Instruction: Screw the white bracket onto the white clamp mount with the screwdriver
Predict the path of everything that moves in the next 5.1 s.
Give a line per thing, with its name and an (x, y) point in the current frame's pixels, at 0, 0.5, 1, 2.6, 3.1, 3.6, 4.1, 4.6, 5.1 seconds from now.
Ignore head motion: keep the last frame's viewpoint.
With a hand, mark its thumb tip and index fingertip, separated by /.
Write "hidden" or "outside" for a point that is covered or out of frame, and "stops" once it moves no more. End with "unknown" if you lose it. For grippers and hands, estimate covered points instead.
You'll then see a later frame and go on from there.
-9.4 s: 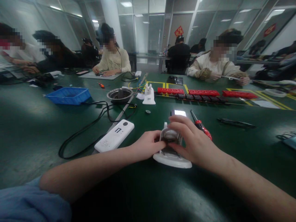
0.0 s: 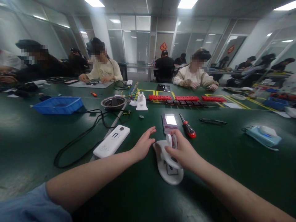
white clamp mount: (169, 165) (236, 165) (238, 157) (236, 161) (186, 162) (170, 153) (171, 153) (175, 153) (178, 155)
white bracket: (171, 141) (245, 145) (254, 137) (132, 150) stops
left hand: (154, 139)/(155, 127) (158, 143)/(160, 133) (160, 146)/(162, 135) (173, 186)/(183, 175) (171, 171)/(169, 140) (164, 160)/(161, 134) (168, 157)/(161, 134) (172, 152)/(174, 135) (175, 153)/(177, 136)
right hand: (167, 146)/(168, 136) (237, 147)/(238, 140) (245, 137)/(248, 131) (231, 145)/(221, 143) (183, 140)/(179, 140) (179, 167)/(177, 166) (195, 151)/(194, 151) (194, 137)/(180, 139) (199, 140)/(185, 141)

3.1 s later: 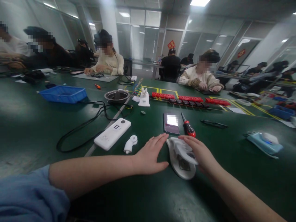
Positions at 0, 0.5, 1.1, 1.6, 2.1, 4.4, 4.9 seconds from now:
white clamp mount: (183, 158) (168, 149) (169, 149) (173, 149) (176, 152) (168, 153) (167, 153)
white bracket: (130, 144) (130, 144) (130, 144) (130, 144) (130, 144) hidden (172, 131)
left hand: (167, 165)/(169, 136) (162, 155)/(161, 130) (166, 152)/(161, 130) (171, 148)/(173, 132) (173, 149)/(177, 133) (162, 152)/(165, 135) (162, 148)/(166, 134)
right hand: (182, 137)/(178, 137) (176, 162)/(174, 161) (193, 149)/(192, 150) (193, 136)/(180, 136) (198, 139)/(184, 139) unknown

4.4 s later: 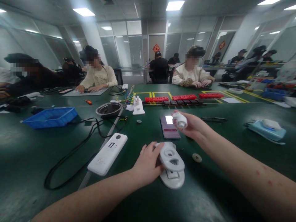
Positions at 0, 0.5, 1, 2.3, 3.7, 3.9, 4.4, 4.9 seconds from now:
white clamp mount: (171, 165) (171, 164) (170, 166) (168, 166) (166, 158) (168, 160) (167, 160) (168, 163)
white bracket: hidden (171, 138) (168, 139) (165, 137) (157, 134) (157, 135) stops
round metal washer: (197, 158) hidden hidden (195, 156) (160, 147) (162, 148) (164, 150) (164, 151)
left hand: (164, 165)/(165, 144) (164, 160)/(166, 143) (164, 161)/(165, 143) (166, 155)/(164, 145) (161, 152)/(164, 149) (162, 152)/(164, 152) (160, 151)/(160, 156) (161, 152)/(161, 157)

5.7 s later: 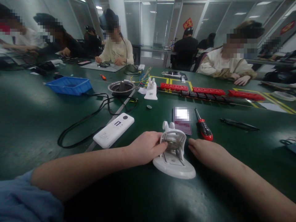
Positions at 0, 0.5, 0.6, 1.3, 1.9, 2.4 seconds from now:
white bracket: (168, 126) (169, 128) (168, 128) (163, 128) stops
small screw: hidden (196, 131) (202, 133) hidden hidden hidden
right hand: (188, 145)/(190, 149) (196, 135)/(196, 138) (200, 135)/(198, 136) (171, 144)/(174, 147) (171, 142)/(171, 144) (172, 141)/(168, 131)

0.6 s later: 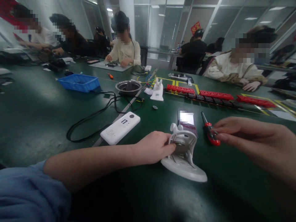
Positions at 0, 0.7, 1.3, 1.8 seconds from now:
right hand: (213, 137)/(210, 138) (179, 145)/(183, 148) (180, 143)/(180, 145) (181, 142)/(178, 131)

